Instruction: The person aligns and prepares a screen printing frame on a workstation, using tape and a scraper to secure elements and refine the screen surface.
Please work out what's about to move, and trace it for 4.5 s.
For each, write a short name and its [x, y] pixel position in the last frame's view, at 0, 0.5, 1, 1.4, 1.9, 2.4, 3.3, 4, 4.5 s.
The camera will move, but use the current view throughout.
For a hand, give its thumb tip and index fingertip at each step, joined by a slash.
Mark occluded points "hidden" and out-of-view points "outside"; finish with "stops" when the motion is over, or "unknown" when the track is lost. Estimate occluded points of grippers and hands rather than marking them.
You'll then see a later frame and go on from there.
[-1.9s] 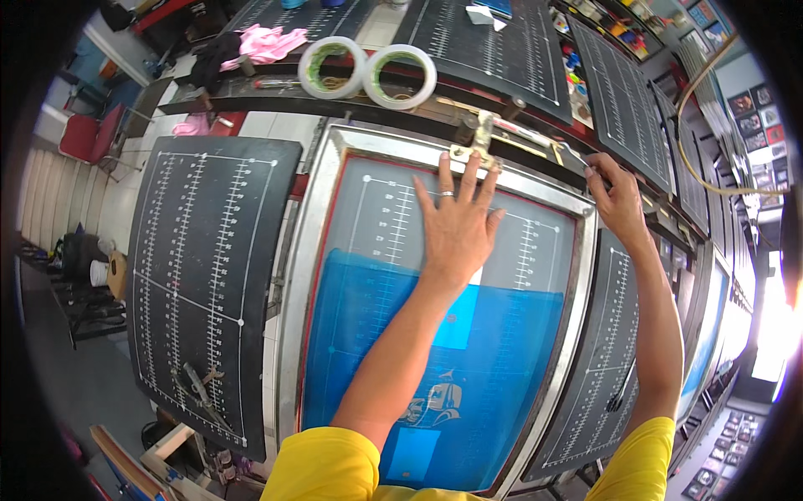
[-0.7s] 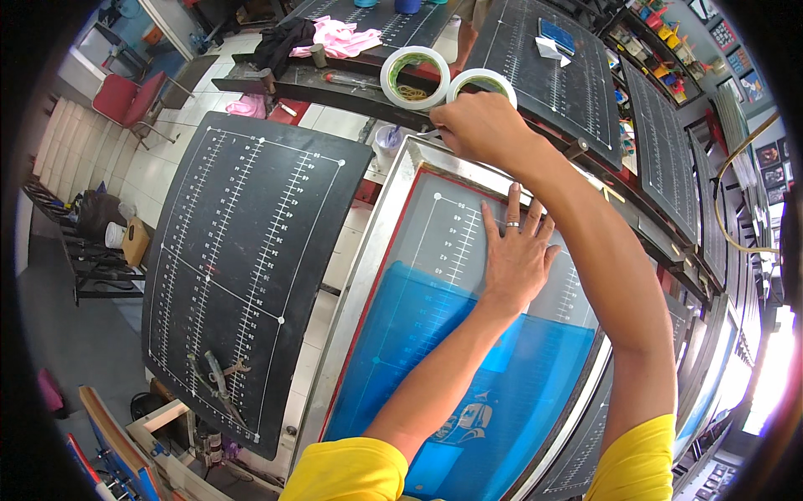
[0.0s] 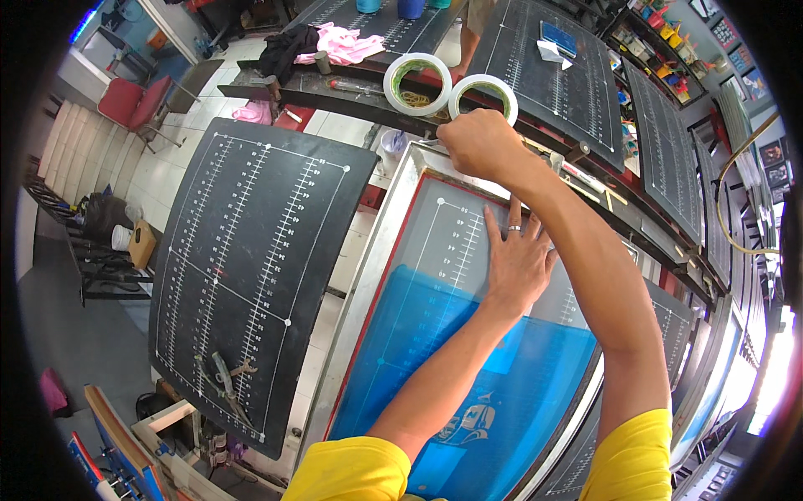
silver combination wrench: [433, 143] [437, 147] [436, 138] [445, 129] [431, 129] [439, 128] [553, 231] [553, 237] [547, 236]
left hand: [554, 247]/[555, 211] [550, 252]/[553, 215] [555, 248]/[554, 216] [560, 251]/[557, 213] [559, 250]/[557, 211] [560, 248]/[556, 210] [546, 247]/[544, 221] [459, 153]/[451, 152] [418, 136]/[411, 143]
right hand: [462, 150]/[458, 147] [463, 163]/[461, 157] [466, 151]/[463, 145] [475, 138]/[472, 132] [453, 119]/[451, 115] [467, 139]/[469, 139] [561, 247]/[563, 222] stops

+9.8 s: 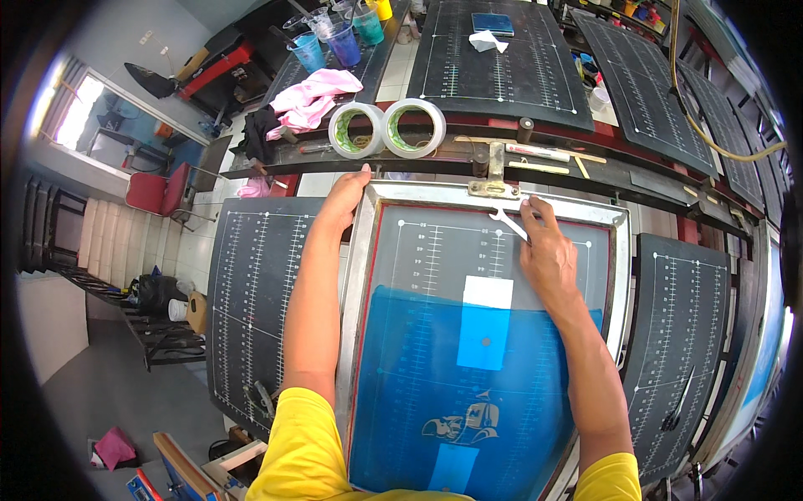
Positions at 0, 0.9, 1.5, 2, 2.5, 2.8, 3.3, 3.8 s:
silver combination wrench: [513, 225] [515, 225] [512, 227] [514, 227] [510, 227] [531, 223] [548, 191] [550, 184]
left hand: [370, 165]/[381, 178] [366, 164]/[380, 179] [475, 208]/[466, 179] [475, 206]/[477, 180] stops
right hand: [532, 238]/[527, 207] [532, 240]/[528, 206] [531, 241]/[527, 206] [529, 242]/[529, 207] [522, 240]/[526, 208] [530, 231]/[537, 214] [554, 199]/[541, 194] [546, 176]/[532, 173]

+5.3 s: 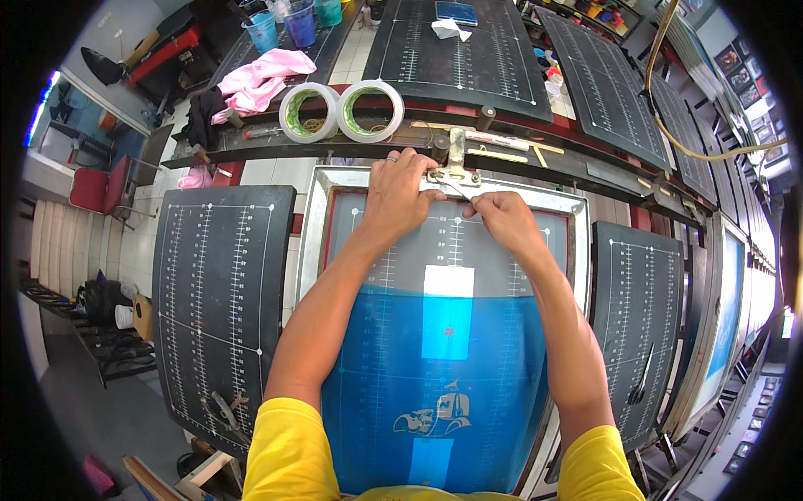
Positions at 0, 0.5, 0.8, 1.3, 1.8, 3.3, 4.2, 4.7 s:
silver combination wrench: [462, 192] [453, 198] [468, 199] [491, 220] [459, 188] [467, 198] [437, 211] [461, 191]
right hand: [476, 201]/[470, 217] [463, 206]/[455, 223] [473, 211]/[461, 224] [503, 236]/[489, 247] [475, 200]/[466, 213] [483, 209]/[471, 230] [439, 216]/[428, 242] [476, 201]/[471, 224]

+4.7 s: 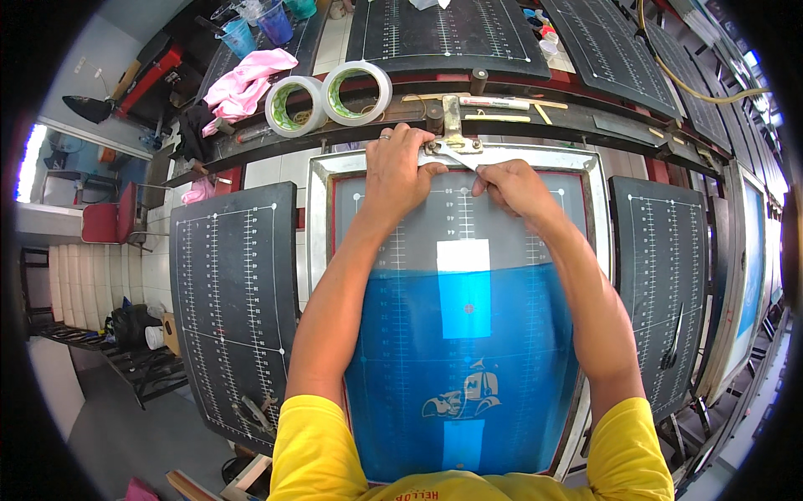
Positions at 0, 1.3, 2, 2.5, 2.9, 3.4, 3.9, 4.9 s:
silver combination wrench: [464, 160] [505, 168] [488, 176] [467, 166] [472, 155] [464, 140] [450, 169] [505, 161]
right hand: [481, 169]/[479, 193] [520, 177]/[513, 199] [493, 187]/[478, 208] [481, 175]/[473, 199] [489, 159]/[489, 181] [478, 136]/[489, 154] [458, 174]/[450, 195] [523, 167]/[518, 187]

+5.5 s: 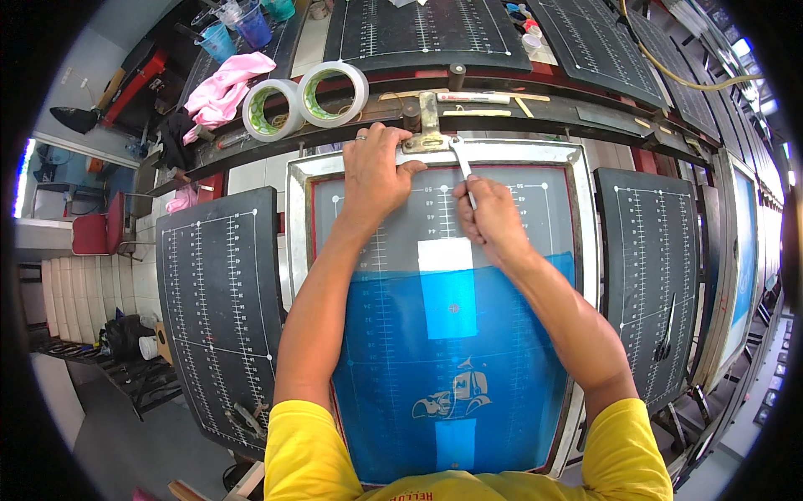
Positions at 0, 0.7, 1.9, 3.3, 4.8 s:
silver combination wrench: [465, 169] [442, 151] [486, 156] [481, 165] [447, 168]
right hand: [470, 177]/[457, 194] [457, 151]/[459, 174] [502, 159]/[501, 180] [496, 170]/[487, 191] [464, 171]/[453, 192]

